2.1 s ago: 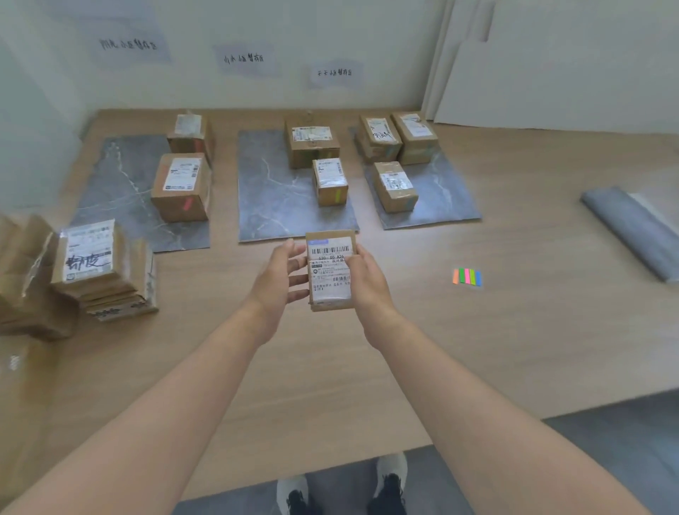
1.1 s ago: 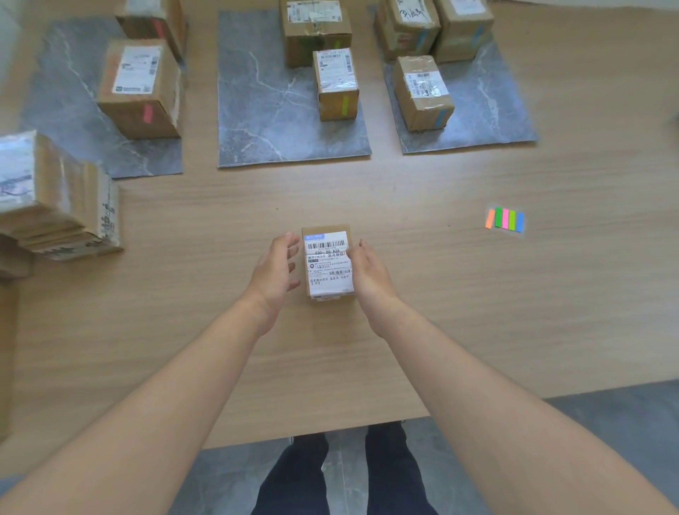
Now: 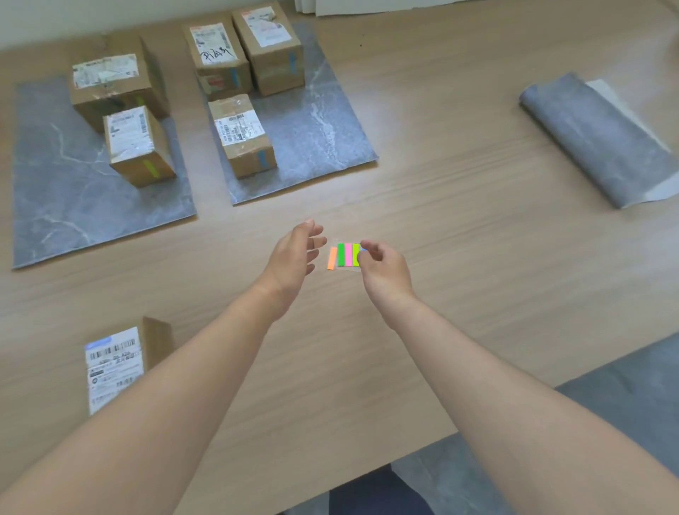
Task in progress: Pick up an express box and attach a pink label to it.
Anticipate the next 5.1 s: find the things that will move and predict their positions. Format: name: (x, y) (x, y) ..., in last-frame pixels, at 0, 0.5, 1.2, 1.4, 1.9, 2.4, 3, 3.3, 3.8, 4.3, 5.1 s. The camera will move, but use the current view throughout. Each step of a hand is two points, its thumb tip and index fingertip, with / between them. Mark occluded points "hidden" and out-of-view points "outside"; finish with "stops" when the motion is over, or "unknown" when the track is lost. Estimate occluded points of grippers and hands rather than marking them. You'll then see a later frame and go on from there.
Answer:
pink sticky label: (348, 254) (348, 254) (348, 255) (348, 257) (348, 256) (348, 249) (327, 221) (255, 277) (119, 404) (129, 431) (148, 405)
left hand: (309, 223)/(325, 229) (343, 252)/(347, 250) (333, 280)/(346, 265) (335, 285)/(343, 270) (339, 283)/(344, 264) (340, 285)/(344, 266) (301, 242)/(307, 243) (251, 273)/(252, 281) (116, 402)/(110, 406) (125, 436)/(120, 434) (94, 436)/(93, 432)
right hand: (363, 253)/(359, 243) (348, 263)/(345, 254) (351, 257)/(350, 259) (349, 254)/(351, 251) (347, 258)/(343, 257) (354, 241)/(345, 235) (335, 229)/(340, 212) (266, 287)/(261, 274) (164, 403)/(148, 395) (162, 418)/(129, 391) (150, 407)/(143, 397)

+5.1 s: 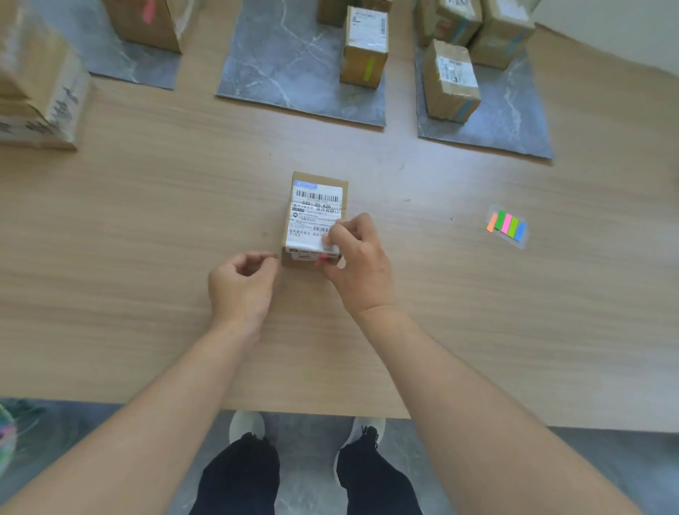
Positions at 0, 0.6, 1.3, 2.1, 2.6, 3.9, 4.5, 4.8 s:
small cardboard box with blue-marked shipping label: (315, 219) (313, 222) (272, 4) outside outside outside stops
pink sticky label: (323, 260) (319, 261) (298, 83) outside outside outside stops
left hand: (272, 262)/(274, 258) (270, 220)/(306, 227) outside outside outside outside outside outside
right hand: (325, 263)/(332, 249) (331, 227)/(329, 220) outside outside outside outside outside outside

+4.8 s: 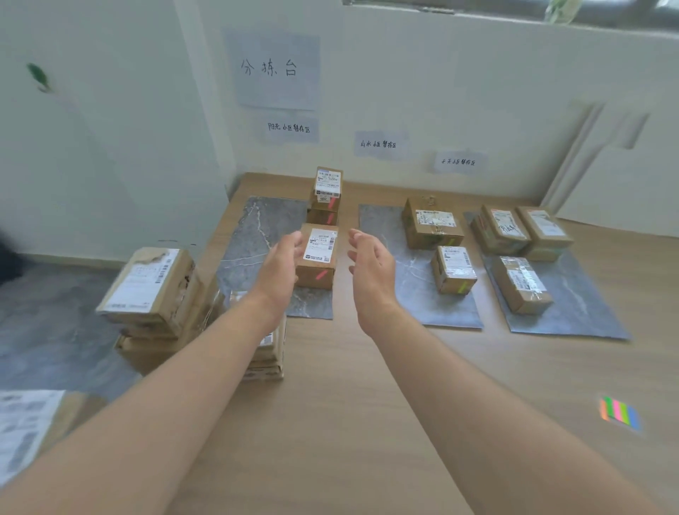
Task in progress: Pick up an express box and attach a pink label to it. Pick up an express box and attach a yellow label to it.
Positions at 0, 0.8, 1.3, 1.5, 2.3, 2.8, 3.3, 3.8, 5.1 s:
small cardboard box with black handwriting on its label: (263, 338) (263, 338) (263, 338) (263, 338) (257, 331) (339, 360) (447, 404) (454, 437) (458, 435)
left hand: (299, 234)/(321, 241) (232, 382)/(255, 348) (186, 367)/(211, 369) (198, 356)/(219, 355) (209, 353)/(232, 354) (300, 401)/(344, 408) (439, 440)/(462, 446) (442, 454)/(458, 458) (568, 399)/(579, 410)
right hand: (358, 241)/(345, 234) (321, 342)/(300, 339) (268, 351)/(258, 340) (268, 346)/(262, 338) (268, 358)/(255, 359) (379, 402)/(364, 395) (506, 454)/(489, 456) (495, 472)/(486, 476) (631, 449)/(620, 442)

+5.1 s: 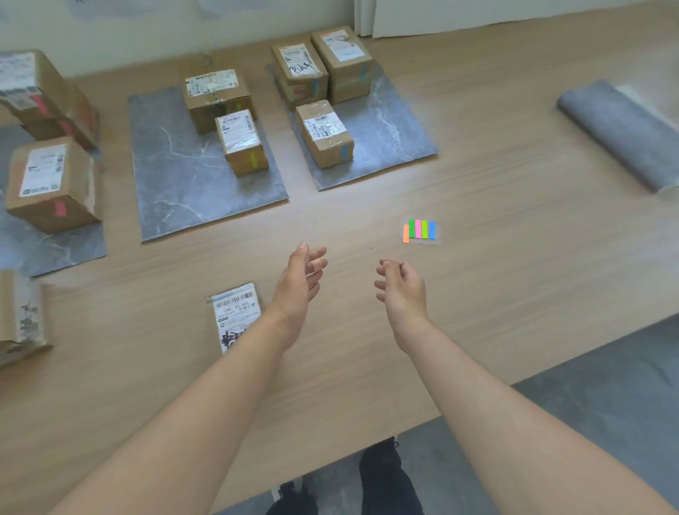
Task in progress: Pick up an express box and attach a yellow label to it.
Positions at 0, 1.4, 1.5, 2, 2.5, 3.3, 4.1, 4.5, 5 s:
yellow sticky label: (424, 228) (425, 227) (424, 228) (426, 224) (427, 226) (437, 207) (329, 278) (255, 373) (251, 381)
left hand: (303, 245)/(330, 250) (418, 232)/(419, 237) (413, 238)/(418, 237) (423, 243)/(424, 242) (425, 246)/(424, 246) (430, 237)/(427, 241) (332, 283)/(333, 285) (253, 367)/(255, 370) (250, 373)/(252, 377)
right hand: (387, 265)/(379, 264) (419, 239)/(425, 228) (419, 236)/(424, 227) (427, 225)/(418, 224) (425, 231)/(425, 226) (441, 211)/(446, 206) (334, 291)/(335, 276) (279, 361)/(276, 344) (288, 361)/(248, 337)

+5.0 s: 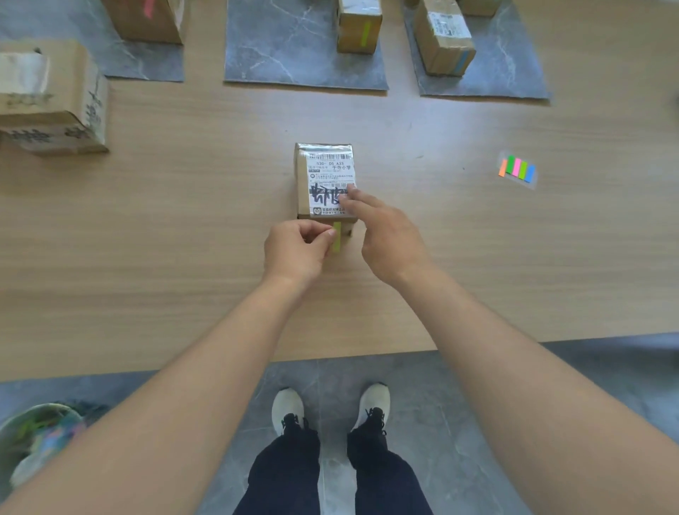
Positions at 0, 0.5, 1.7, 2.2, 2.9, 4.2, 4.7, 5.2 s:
small cardboard box with black handwriting on its label: (326, 187) (326, 187) (331, 185) (331, 24) outside outside stops
yellow sticky label: (337, 236) (338, 234) (341, 222) (342, 74) outside outside stops
left hand: (334, 231)/(336, 235) (335, 225)/(336, 232) (280, 179)/(313, 175) outside outside outside outside outside
right hand: (378, 231)/(341, 193) (343, 215)/(337, 200) (364, 192)/(365, 174) (391, 12)/outside outside outside outside outside

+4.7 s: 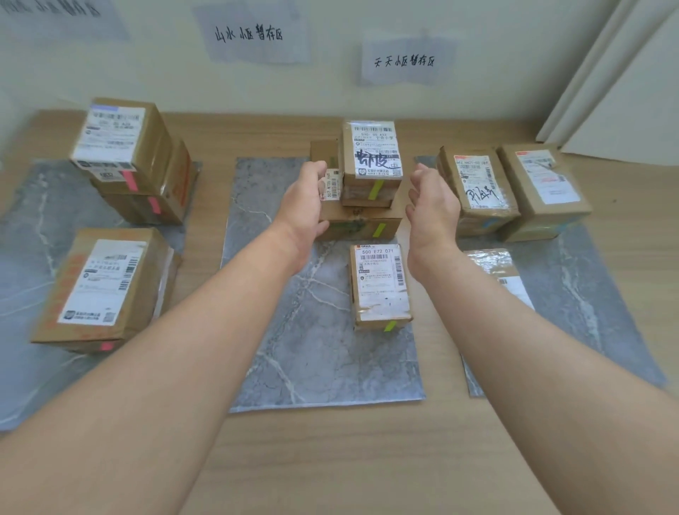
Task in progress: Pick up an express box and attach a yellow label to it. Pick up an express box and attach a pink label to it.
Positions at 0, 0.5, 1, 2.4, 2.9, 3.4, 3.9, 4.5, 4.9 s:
left hand: (323, 165)/(337, 169) (255, 154)/(278, 126) unknown
right hand: (414, 179)/(404, 182) (543, 174)/(478, 123) unknown

